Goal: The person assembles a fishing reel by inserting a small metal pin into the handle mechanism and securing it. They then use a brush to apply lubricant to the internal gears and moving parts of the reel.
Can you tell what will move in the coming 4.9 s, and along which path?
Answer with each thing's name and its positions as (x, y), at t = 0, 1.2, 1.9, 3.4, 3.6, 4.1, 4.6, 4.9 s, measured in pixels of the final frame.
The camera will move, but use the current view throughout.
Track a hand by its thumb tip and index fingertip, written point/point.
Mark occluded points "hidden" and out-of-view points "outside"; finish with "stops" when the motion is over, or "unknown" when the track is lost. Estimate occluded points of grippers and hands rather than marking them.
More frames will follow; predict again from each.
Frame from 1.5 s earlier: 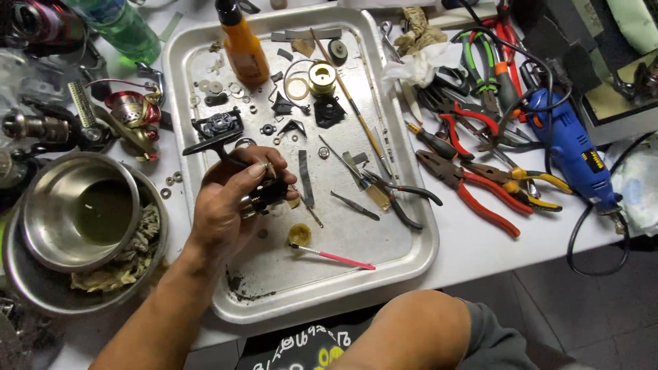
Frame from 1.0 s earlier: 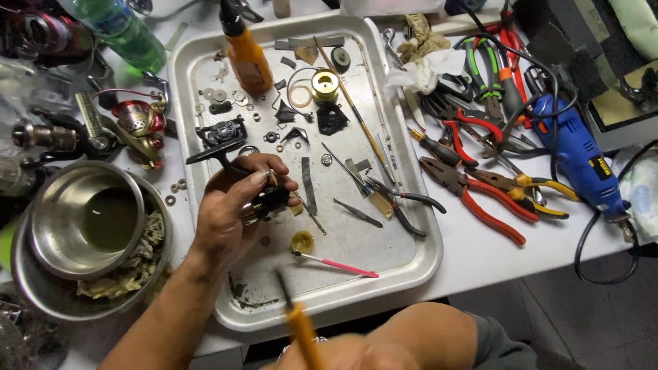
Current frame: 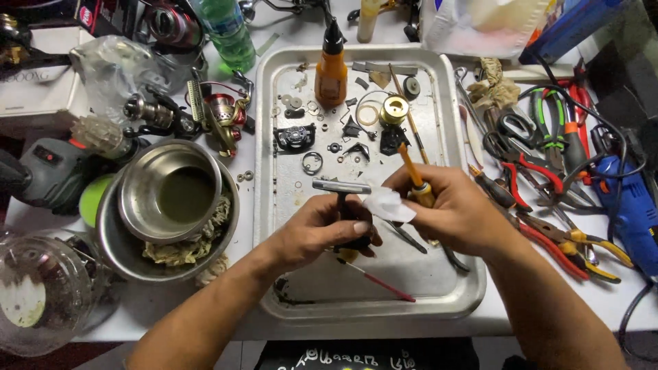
black fishing reel body: (350, 234) (349, 224) (354, 238) (337, 216) (337, 216) (337, 213) (330, 206) (329, 203)
orange and yellow screwdriver: (421, 188) hidden (428, 176) (386, 205) (386, 205) (381, 202) (392, 205) (393, 200)
crumpled white tissue: (389, 206) (383, 200) (411, 199) (488, 142) stops
left hand: (367, 228)/(370, 229) (372, 226)/(363, 235) (372, 233)/(387, 226) (350, 200)/(363, 199) (353, 199)/(365, 198) (348, 198)/(363, 192) (329, 180)/(343, 188) (324, 189)/(333, 178)
right hand: (392, 207)/(386, 199) (407, 231)/(423, 233) (422, 196)/(417, 184) (398, 214)/(389, 198) (398, 213)/(390, 199) (396, 209)/(383, 193) (400, 213)/(384, 191) (403, 215)/(382, 175)

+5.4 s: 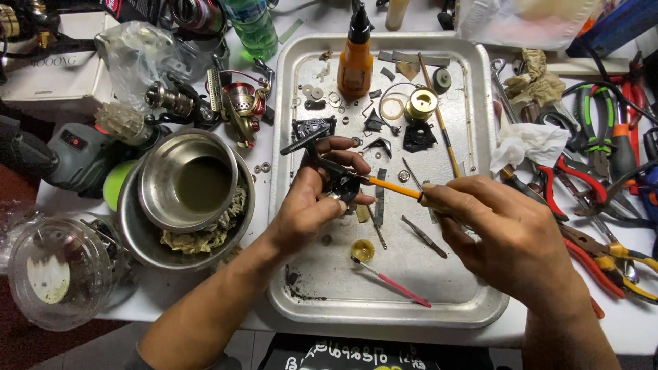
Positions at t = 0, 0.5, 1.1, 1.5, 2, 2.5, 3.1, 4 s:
orange and yellow screwdriver: (419, 196) (415, 206) (413, 206) (413, 207) (415, 207) (413, 206) (412, 210) (407, 209)
left hand: (339, 207)/(354, 146) (358, 201)/(351, 136) (364, 203)/(354, 139) (367, 205)/(366, 165) (364, 206)/(364, 163) (359, 204)/(357, 158) (357, 203)/(353, 145) (352, 200)/(349, 142)
right hand: (442, 211)/(428, 193) (431, 225)/(419, 196) (431, 222)/(418, 197) (428, 224)/(416, 197) (423, 218)/(433, 208) (415, 219)/(427, 205) (411, 228)/(430, 202) (401, 230)/(419, 205)

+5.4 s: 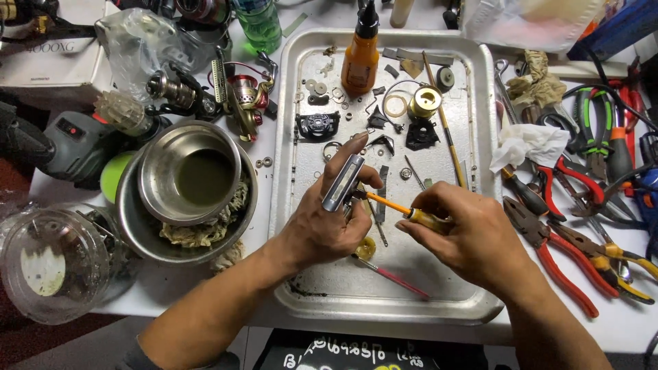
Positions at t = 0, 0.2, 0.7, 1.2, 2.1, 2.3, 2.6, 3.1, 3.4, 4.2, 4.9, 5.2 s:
black fishing reel body: (349, 194) (351, 196) (340, 190) (337, 189) (331, 182) (332, 183) (335, 188) (346, 194) (359, 202) stops
orange and yellow screwdriver: (415, 215) (400, 220) (412, 243) (391, 234) stops
pink-handled brush: (391, 276) (391, 276) (391, 276) (377, 272) (384, 238) (382, 243) (380, 247) (429, 246) (424, 255) (423, 245) stops
left hand: (359, 204)/(357, 142) (359, 207)/(362, 143) (344, 165)/(362, 160) (324, 154)/(340, 119) (303, 139)/(331, 147) (306, 143)/(334, 147) (305, 141)/(337, 151) (321, 147)/(355, 164) (337, 155)/(364, 169) (346, 165)/(367, 173) (354, 173)/(372, 171) (353, 171)/(370, 170)
right hand: (400, 235)/(417, 216) (400, 228)/(402, 230) (416, 262)/(437, 255) (388, 282)/(400, 276) (382, 247)/(373, 242) (375, 250)/(366, 243) (375, 253)/(365, 241) (410, 249)/(403, 239) (406, 242)/(410, 239) (402, 235)/(408, 227) (407, 232)/(407, 225) (407, 231)/(409, 225)

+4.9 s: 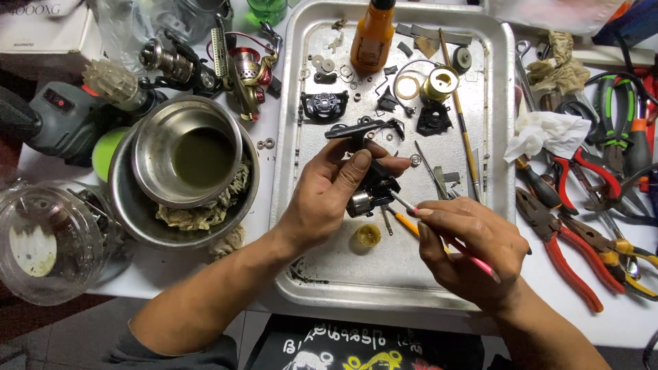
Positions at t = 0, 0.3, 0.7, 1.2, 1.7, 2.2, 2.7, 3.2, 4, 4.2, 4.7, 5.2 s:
black fishing reel body: (371, 189) (372, 190) (369, 189) (373, 187) (370, 191) (374, 194) (376, 198) (361, 175) (346, 161) (350, 167) (357, 175) (357, 177)
pink-handled brush: (446, 236) (447, 237) (434, 240) (437, 243) (428, 242) (454, 230) (454, 233) (476, 215) (410, 253) (408, 262) (404, 265) (402, 263)
left hand: (366, 157)/(385, 155) (366, 155)/(383, 154) (357, 148)/(377, 153) (366, 159)/(380, 148) (365, 153)/(376, 152) (376, 172)/(391, 157) (387, 187)/(404, 176) (351, 139)/(368, 122) (327, 119)/(345, 107) (335, 126)/(357, 115) (345, 133)/(365, 125) (347, 136)/(369, 127)
right hand: (420, 222)/(421, 215) (420, 221)/(424, 215) (406, 226)/(413, 220) (412, 231)/(419, 223) (406, 228)/(410, 221) (427, 222)/(432, 215) (427, 222)/(432, 220) (451, 213)/(449, 207) (408, 267)/(400, 235) (407, 269)/(407, 255) (394, 270)/(418, 270) (390, 266)/(416, 262)

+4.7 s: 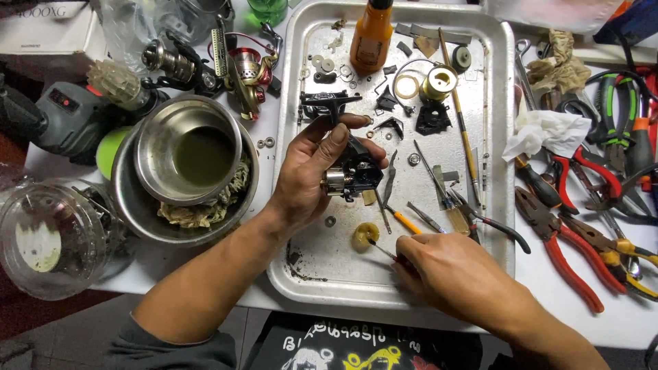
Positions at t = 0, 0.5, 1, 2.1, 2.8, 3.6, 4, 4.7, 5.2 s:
orange and yellow screwdriver: (411, 226) (411, 226) (426, 243) (433, 203) (434, 202) (413, 195) (423, 201) (424, 210) (420, 210)
left hand: (341, 131)/(362, 123) (343, 134)/(365, 126) (344, 133)/(363, 126) (357, 150)/(374, 132) (359, 154)/(377, 136) (360, 156)/(375, 135) (369, 170)/(385, 158) (373, 157)/(388, 145) (374, 163)/(387, 149)
right hand: (391, 268)/(416, 268) (388, 264)/(414, 260) (419, 255)/(447, 245) (426, 212)/(436, 192) (428, 207)/(439, 192) (422, 191)/(419, 182) (416, 209)/(422, 192) (408, 214)/(419, 193) (403, 219)/(406, 196)

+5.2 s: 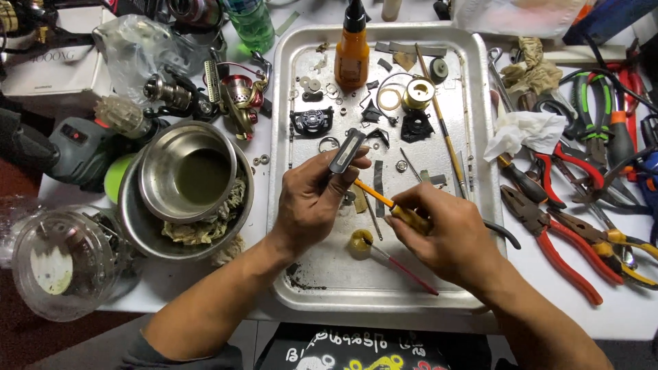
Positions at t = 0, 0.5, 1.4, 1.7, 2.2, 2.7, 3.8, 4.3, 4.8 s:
black fishing reel body: (337, 177) (343, 180) (343, 205) (354, 248) (377, 230) (383, 232) (376, 212) stops
orange and yellow screwdriver: (397, 210) (400, 211) (463, 180) (422, 201) (428, 177) (413, 181) (458, 168) stops
left hand: (353, 171)/(365, 157) (352, 174)/(365, 162) (312, 140)/(368, 167) (336, 159)/(381, 222) (362, 216)/(399, 212) (362, 224)/(397, 214) (351, 182)/(398, 185) (334, 181)/(397, 182) (347, 215)/(402, 182)
right hand: (389, 222)/(390, 200) (392, 221)/(394, 199) (431, 187)/(432, 169) (402, 209)/(398, 202) (419, 177)/(412, 197) (409, 183)/(407, 204) (444, 170)/(435, 165) stops

